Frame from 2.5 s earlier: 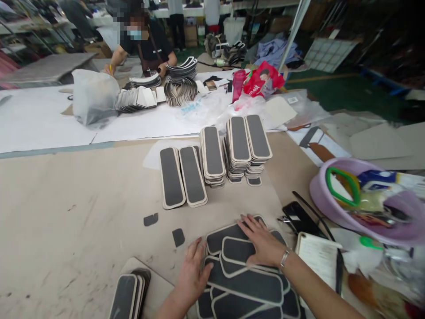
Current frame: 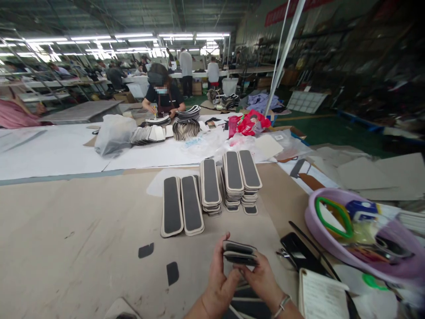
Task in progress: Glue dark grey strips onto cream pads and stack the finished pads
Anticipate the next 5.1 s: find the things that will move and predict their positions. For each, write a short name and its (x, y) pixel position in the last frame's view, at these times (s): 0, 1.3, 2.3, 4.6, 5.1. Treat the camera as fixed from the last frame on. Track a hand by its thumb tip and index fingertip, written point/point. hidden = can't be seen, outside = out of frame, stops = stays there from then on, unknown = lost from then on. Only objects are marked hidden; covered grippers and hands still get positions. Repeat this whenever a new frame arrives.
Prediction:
bunch of grey-and-cream pads: (240, 254) (212, 207) (210, 180) stops
left hand: (235, 270)/(224, 240) (211, 191)/(212, 197) (206, 173)/(205, 177) unknown
right hand: (238, 264)/(236, 251) (226, 232)/(226, 219) (216, 194)/(220, 192) unknown

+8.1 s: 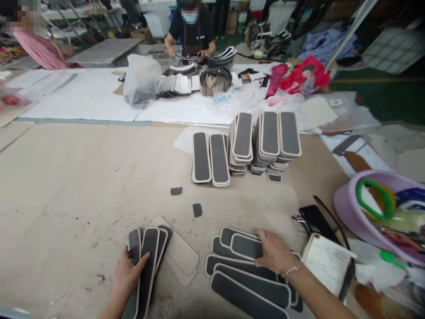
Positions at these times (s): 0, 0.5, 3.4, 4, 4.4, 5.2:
thick bunch of grey-and-cream pads: (251, 246) (252, 237) (258, 223) (260, 227) (240, 199) (221, 154)
pile of grey-and-cream pads: (144, 268) (142, 271) (164, 226) stops
left hand: (148, 250)/(127, 245) (144, 250)/(127, 249) (258, 239)/(250, 205) (259, 234)/(254, 215) (239, 204)/(234, 190) unknown
right hand: (260, 263)/(258, 239) (265, 249)/(269, 245) (247, 226)/(250, 211) (252, 226)/(251, 216) (239, 219)/(241, 199) (218, 166)/(224, 155)

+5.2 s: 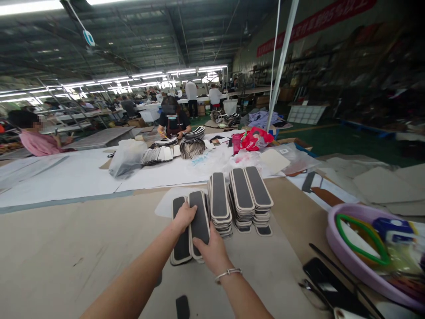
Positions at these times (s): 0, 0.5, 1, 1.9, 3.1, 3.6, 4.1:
bunch of grey-and-cream pads: hidden hidden hidden outside hidden hidden (213, 276)
right hand: (197, 238)/(203, 222) (202, 238)/(211, 225) (225, 257)/(224, 244) outside unknown

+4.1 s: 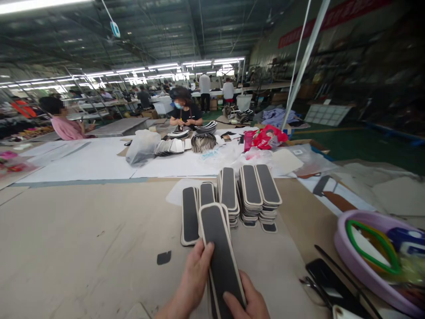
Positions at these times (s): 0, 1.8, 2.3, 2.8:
bunch of grey-and-cream pads: (221, 257) (202, 213) stops
left hand: (214, 246)/(218, 242) outside outside outside

